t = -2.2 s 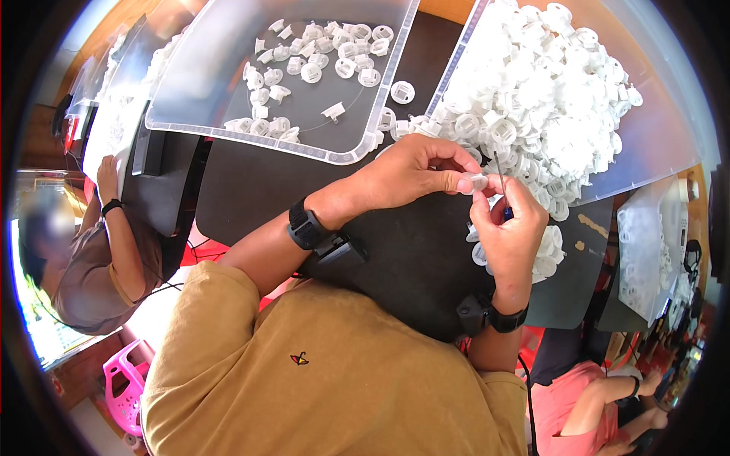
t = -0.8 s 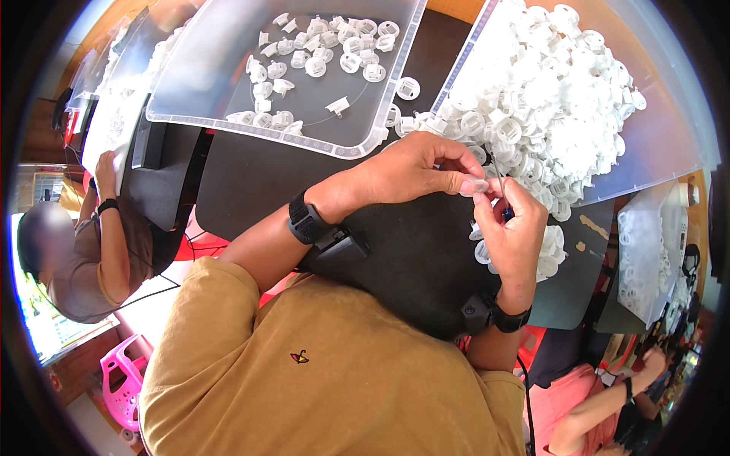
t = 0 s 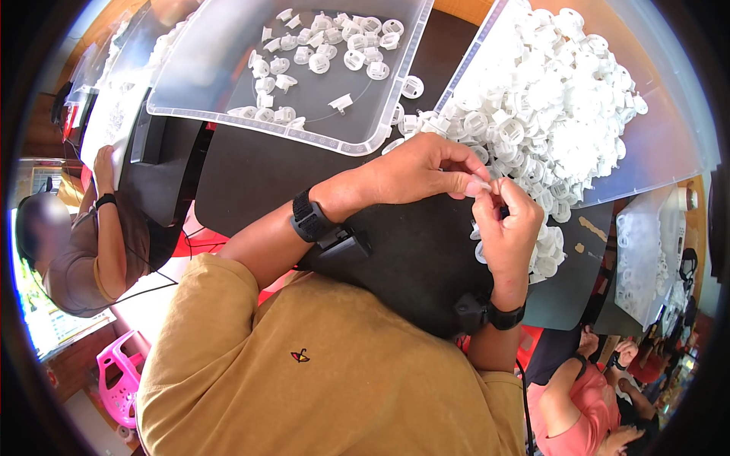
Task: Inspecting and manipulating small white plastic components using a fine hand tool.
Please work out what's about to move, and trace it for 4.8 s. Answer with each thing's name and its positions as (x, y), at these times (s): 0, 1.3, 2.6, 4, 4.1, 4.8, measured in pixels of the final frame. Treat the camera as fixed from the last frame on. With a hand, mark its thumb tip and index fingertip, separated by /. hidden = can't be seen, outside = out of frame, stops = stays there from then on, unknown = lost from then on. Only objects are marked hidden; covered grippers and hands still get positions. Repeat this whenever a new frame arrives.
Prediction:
thin metal tool with blue handle: (501, 194) (532, 176) (496, 174) stops
small white plastic cap: (479, 186) (477, 138) (479, 142) stops
left hand: (477, 194)/(484, 183) (470, 150)/(482, 128) (467, 155)/(477, 131) (471, 160)/(479, 131) stops
right hand: (485, 194)/(493, 202) (529, 181)/(516, 158) (500, 186)/(494, 155) stops

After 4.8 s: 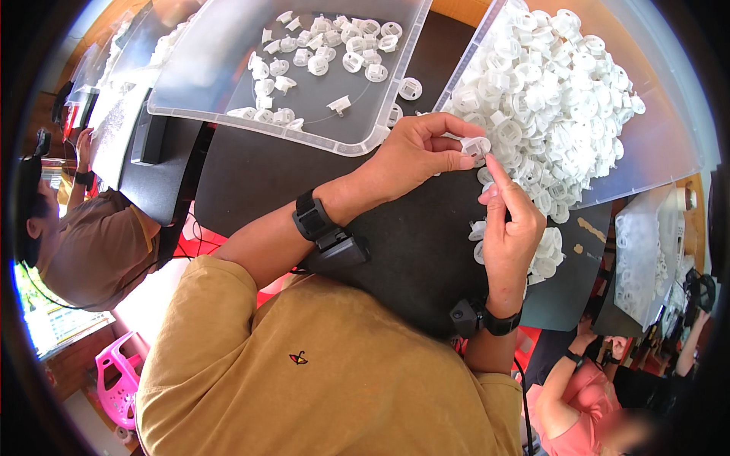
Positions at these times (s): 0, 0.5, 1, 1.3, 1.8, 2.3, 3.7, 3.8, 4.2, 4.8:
thin metal tool with blue handle: (493, 177) (489, 182) (500, 179) (513, 182) (523, 187) (496, 179) stops
small white plastic cap: (476, 147) (475, 158) (478, 147) (482, 169) (492, 169) (482, 147) stops
left hand: (469, 163)/(476, 135) (466, 170)/(487, 150) (471, 162)/(483, 129) (477, 178)/(487, 155) (482, 183)/(491, 156) (470, 161)/(480, 132) stops
right hand: (497, 193)/(493, 156) (498, 204)/(490, 163) (503, 189)/(504, 159) (491, 181)/(494, 168) (506, 178)/(502, 179) (500, 189)/(499, 156) (497, 195)/(493, 165) (497, 197)/(493, 165) unknown

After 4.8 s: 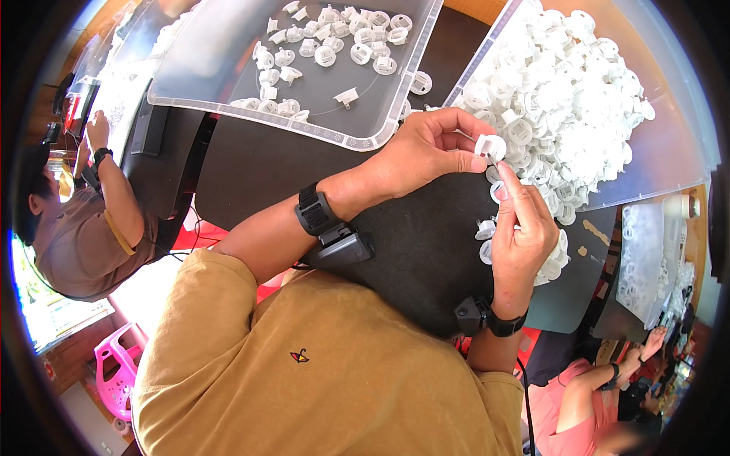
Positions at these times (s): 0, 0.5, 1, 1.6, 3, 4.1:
thin metal tool with blue handle: (502, 178) (497, 184) (535, 193) (531, 207) (569, 209) (531, 206)
small white plastic cap: (490, 148) (487, 157) (493, 162) (500, 174) (288, 44) (288, 44)
small white plastic cap: (486, 230) (486, 230) (486, 230) (486, 230) (491, 225) (501, 178)
left hand: (482, 163)/(490, 135) (477, 170)/(488, 146) (480, 174)/(492, 145) (491, 186)/(507, 162) (485, 232)/(504, 223) (493, 185)/(502, 168)
right hand: (507, 196)/(503, 162) (505, 198)/(499, 171) (509, 193)/(526, 162) (505, 179)/(511, 171) (554, 183)/(559, 163) (511, 177)/(504, 170)

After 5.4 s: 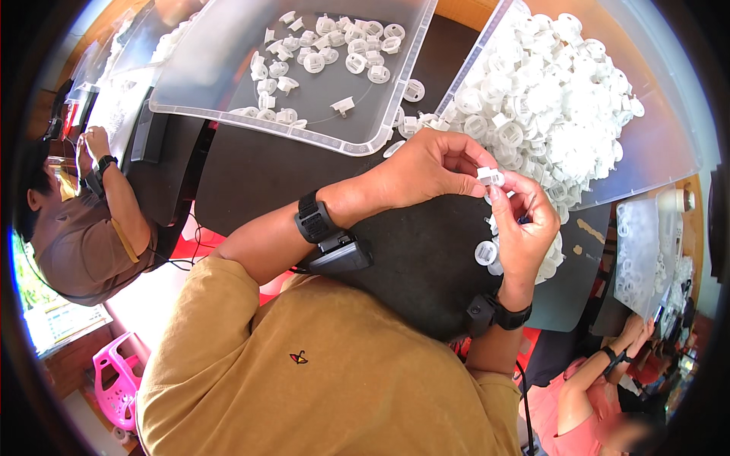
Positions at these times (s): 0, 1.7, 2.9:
thin metal tool with blue handle: (525, 215) (520, 216) (504, 183)
small white plastic cap: (490, 177) (483, 187) (480, 150)
left hand: (482, 193)/(494, 169) (473, 201)/(484, 184) (476, 161)/(480, 141)
right hand: (494, 188)/(502, 175) (490, 195)/(497, 195) (507, 189)/(502, 159)

